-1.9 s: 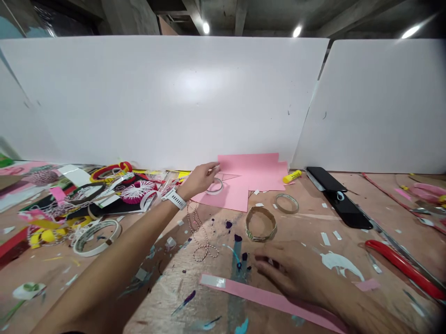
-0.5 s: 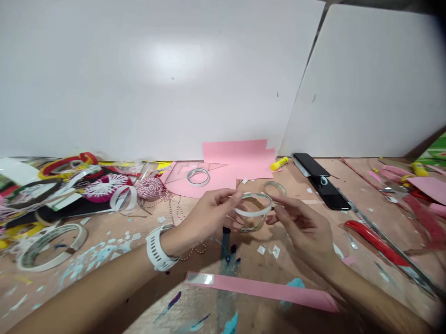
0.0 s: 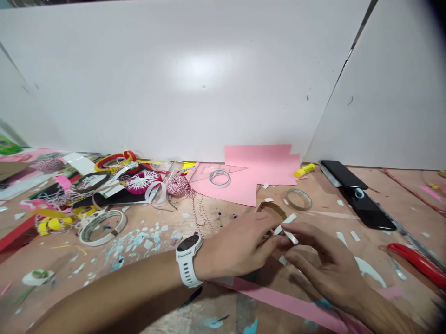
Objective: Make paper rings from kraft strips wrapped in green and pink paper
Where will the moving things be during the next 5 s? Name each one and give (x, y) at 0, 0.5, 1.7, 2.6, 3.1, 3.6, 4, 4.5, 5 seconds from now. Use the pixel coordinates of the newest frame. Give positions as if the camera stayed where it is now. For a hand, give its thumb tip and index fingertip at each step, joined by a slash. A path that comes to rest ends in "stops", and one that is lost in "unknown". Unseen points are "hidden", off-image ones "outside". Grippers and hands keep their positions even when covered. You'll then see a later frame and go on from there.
thin white tape roll: (284, 232) (268, 224) (272, 207) (265, 209) (279, 209) (240, 166) (209, 169) stops
thicker white tape roll: (220, 178) (220, 178) (220, 178) (220, 178) (220, 178) (220, 179) (221, 179) (274, 217) (272, 221)
left hand: (284, 241)/(286, 241) (282, 249)/(270, 241) (268, 233)/(277, 217) (265, 229)/(269, 224) (271, 231)/(275, 230) (233, 183)/(240, 180) (223, 189)/(220, 190) (288, 249)/(283, 232) (280, 238)/(276, 222)
right hand: (287, 250)/(283, 228) (283, 255)/(284, 226) (295, 227)/(296, 235) (285, 228)/(281, 227) (283, 233)/(282, 239) (274, 255)/(275, 261) (271, 265)/(271, 265) (293, 235)/(293, 209) (296, 235)/(299, 234)

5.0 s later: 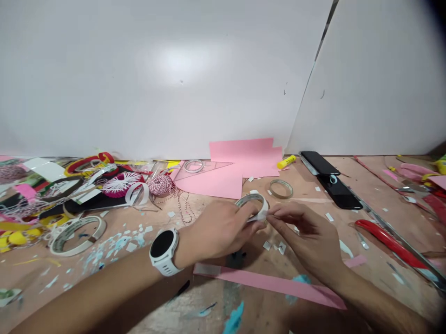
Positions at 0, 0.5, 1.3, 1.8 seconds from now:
thicker white tape roll: (252, 210) (222, 230) (219, 249) (221, 238)
piece of white tape: hidden hidden (247, 275) (247, 264)
left hand: (259, 225)/(256, 211) (239, 256)/(232, 253) (234, 285)/(237, 274) (238, 263)/(233, 264)
right hand: (272, 220)/(275, 219) (253, 250)/(250, 228) (258, 279)/(260, 283) (252, 269)/(254, 280)

